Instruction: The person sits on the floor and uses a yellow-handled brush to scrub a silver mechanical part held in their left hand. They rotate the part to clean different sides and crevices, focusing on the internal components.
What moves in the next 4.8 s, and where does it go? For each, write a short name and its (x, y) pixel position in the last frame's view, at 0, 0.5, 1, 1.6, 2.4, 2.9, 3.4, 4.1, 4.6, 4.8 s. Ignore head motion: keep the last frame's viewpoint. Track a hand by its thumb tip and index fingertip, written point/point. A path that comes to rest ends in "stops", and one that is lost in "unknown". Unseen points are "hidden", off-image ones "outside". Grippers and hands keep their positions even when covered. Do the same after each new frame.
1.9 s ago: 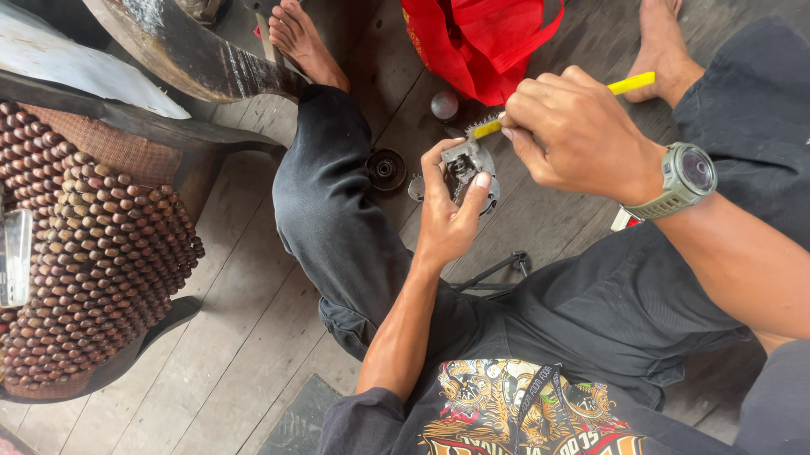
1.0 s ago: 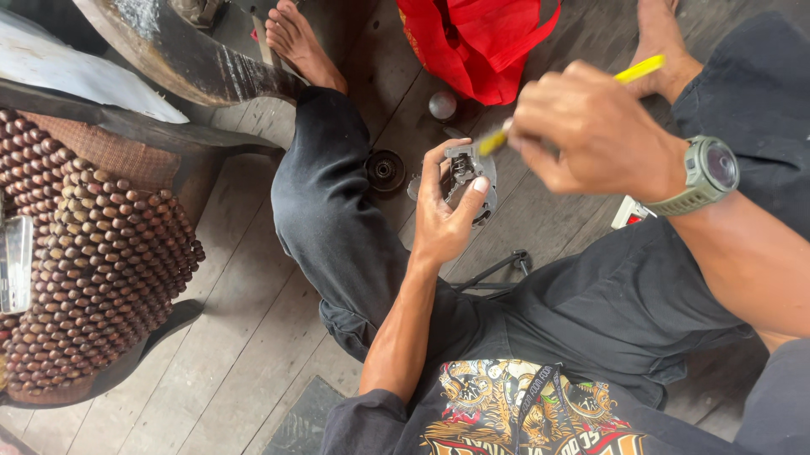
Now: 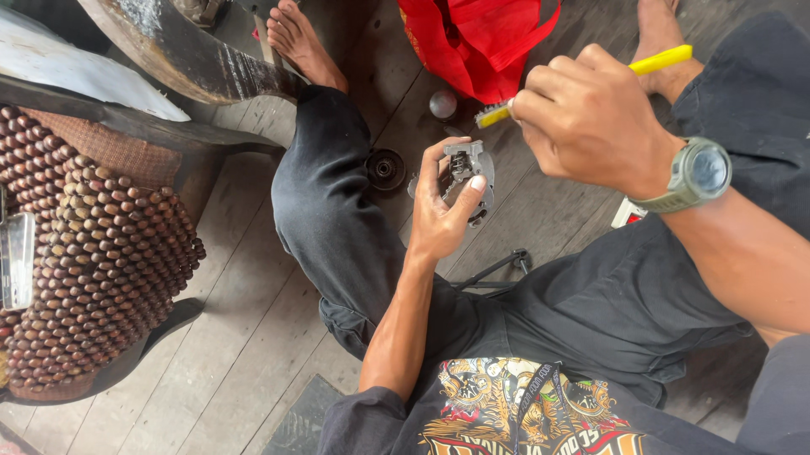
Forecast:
yellow-handled wire brush: (499, 114) (489, 135) (488, 155) (488, 140) (487, 152) (506, 130) (493, 145) (493, 144) (498, 122) (493, 133)
right hand: (526, 107)/(541, 118) (509, 125)/(526, 133) (505, 145)/(522, 150) (508, 129)/(528, 139) (501, 142)/(525, 147) (527, 127)/(541, 124) (512, 140)/(527, 144) (510, 136)/(528, 140) (518, 116)/(534, 119) (514, 130)/(523, 132)

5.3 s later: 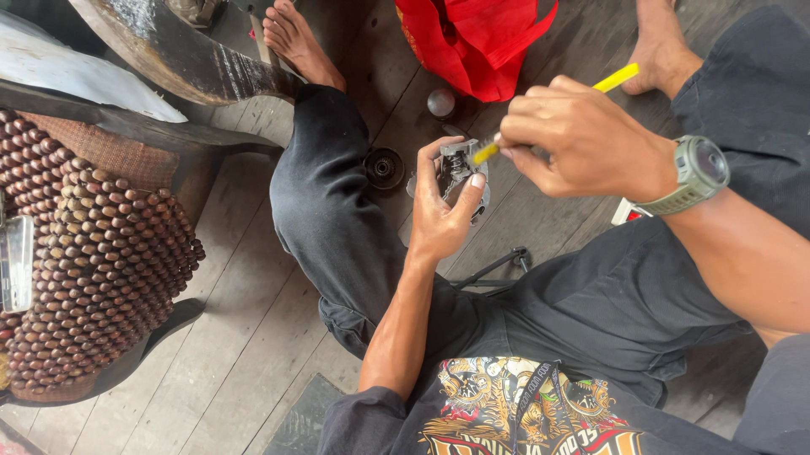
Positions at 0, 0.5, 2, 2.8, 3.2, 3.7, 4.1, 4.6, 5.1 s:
yellow-handled wire brush: (487, 152) (494, 145) (482, 168) (474, 163) (484, 161) (460, 157) (462, 163) (477, 155) (466, 161)
silver metal gear housing: (461, 176) (460, 175) (460, 180) (454, 175) (444, 170) stops
left hand: (477, 177)/(460, 142) (479, 180)/(462, 142) (423, 161)/(459, 140) (420, 161)/(445, 137) (394, 170)/(423, 134) (397, 173)/(426, 136) (420, 167)/(431, 135) (414, 167)/(421, 136) (407, 174)/(419, 143)
right hand: (507, 145)/(522, 149) (515, 139)/(524, 139) (497, 162)/(517, 160) (491, 157)/(505, 157) (501, 166)/(518, 167) (485, 171)/(497, 174) (484, 171)/(492, 172) (499, 164)/(507, 157) (488, 165)/(496, 161)

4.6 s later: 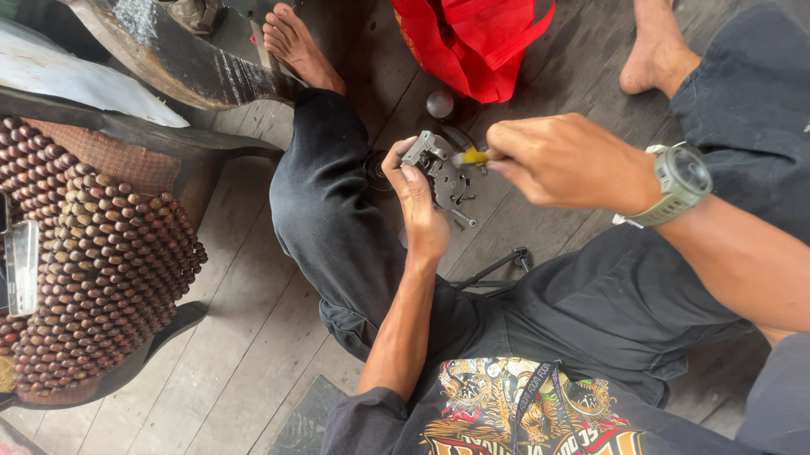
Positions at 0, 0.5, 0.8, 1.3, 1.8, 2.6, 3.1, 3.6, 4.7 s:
yellow-handled wire brush: (476, 157) (465, 163) (462, 175) (486, 137) (475, 157) (486, 127) (482, 160) (475, 159) (483, 150)
silver metal gear housing: (440, 172) (442, 174) (443, 175) (443, 180) (446, 185) (456, 189) stops
left hand: (413, 169)/(420, 138) (406, 176)/(418, 145) (406, 171)/(419, 146) (405, 167)/(428, 146) (414, 161)/(444, 148) (431, 158)/(477, 157) (431, 159)/(469, 151) (423, 161)/(456, 155) (432, 155)/(488, 163)
right hand: (498, 166)/(506, 158) (487, 167)/(495, 163) (483, 164)/(497, 168) (509, 124)/(528, 134) (504, 134)/(506, 151) (519, 106)/(515, 119) (499, 141)/(511, 147) (497, 147)/(516, 152) (504, 146)/(511, 142)

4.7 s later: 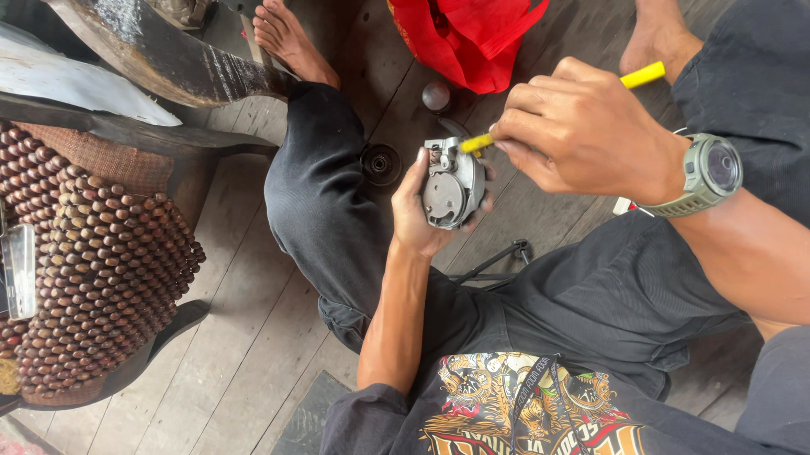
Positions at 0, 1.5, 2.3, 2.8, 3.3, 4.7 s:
yellow-handled wire brush: (478, 143) (472, 134) (492, 109) (496, 124) (488, 134) (502, 112)
silver metal gear housing: (452, 185) (438, 165) (458, 171) (441, 168) (447, 171) (442, 178)
left hand: (427, 149)/(484, 156) (395, 155)/(417, 130) (439, 187)/(477, 136) (393, 158)/(466, 154) (411, 153)/(454, 127) (388, 151)/(481, 128)
right hand: (499, 138)/(506, 134) (481, 132)/(474, 133) (513, 108)/(512, 97) (522, 123)/(529, 117) (510, 131)/(519, 130) (523, 117)/(530, 108)

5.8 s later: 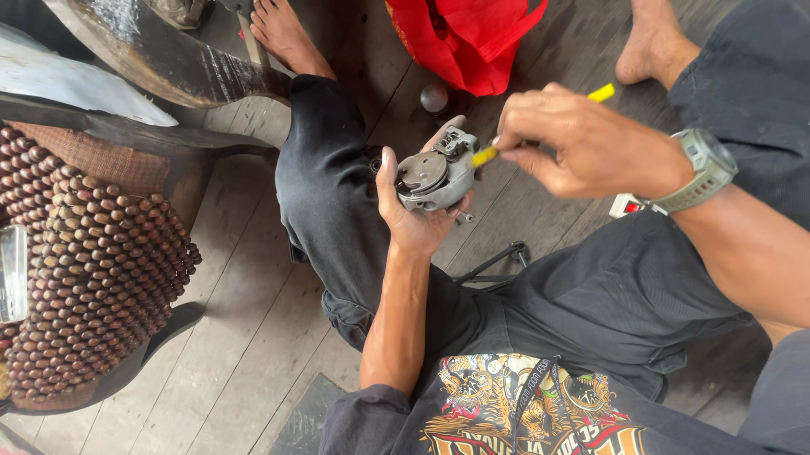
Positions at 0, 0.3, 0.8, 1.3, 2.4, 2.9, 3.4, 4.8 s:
yellow-handled wire brush: (486, 155) (501, 130) (500, 120) (511, 113) (513, 112) (510, 114) (504, 114) (506, 103)
silver metal gear housing: (437, 173) (429, 174) (430, 175) (455, 177) (466, 164) (462, 162) (451, 154) (440, 151)
left hand: (385, 148)/(462, 120) (374, 152)/(453, 117) (376, 150)/(462, 122) (445, 187)/(449, 125) (488, 188)/(451, 141) (478, 193)/(447, 140) (460, 163)/(426, 151) (412, 159)/(413, 156)
right hand: (505, 156)/(512, 154) (525, 133)/(530, 126) (523, 126)/(529, 116) (512, 138)/(515, 102) (501, 132)/(519, 101) (498, 129)/(518, 99) (486, 136)/(506, 91) (526, 109)/(521, 97)

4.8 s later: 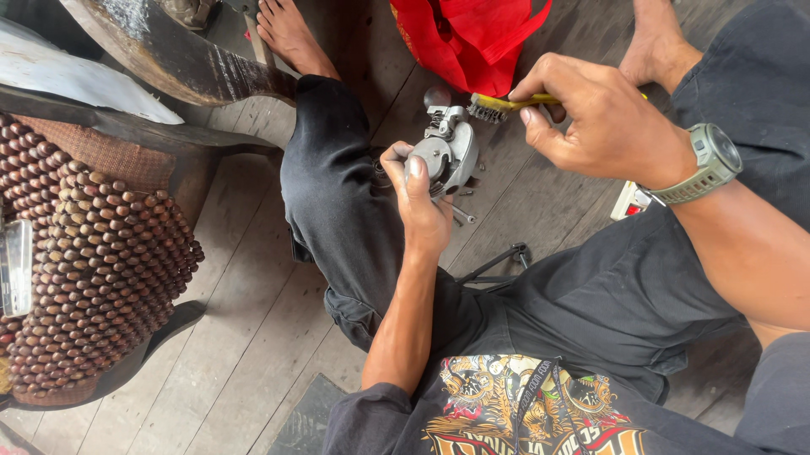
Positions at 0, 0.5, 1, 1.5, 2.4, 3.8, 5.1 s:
yellow-handled wire brush: (509, 104) (486, 132) (481, 133) (481, 141) (481, 162) (477, 169) (476, 168)
silver metal gear housing: (443, 152) (441, 159) (436, 165) (437, 170) stops
left hand: (416, 159)/(416, 157) (422, 166)/(421, 138) (423, 174)/(419, 141) (428, 177)/(420, 144) (425, 181)/(415, 145) (420, 183)/(423, 144) (418, 183)/(423, 149)
right hand: (528, 110)/(524, 98) (515, 134)/(524, 137) (515, 136)/(518, 142) (518, 145)/(519, 151) (511, 161)/(523, 169) (510, 167)/(515, 171) (510, 169)/(511, 171)

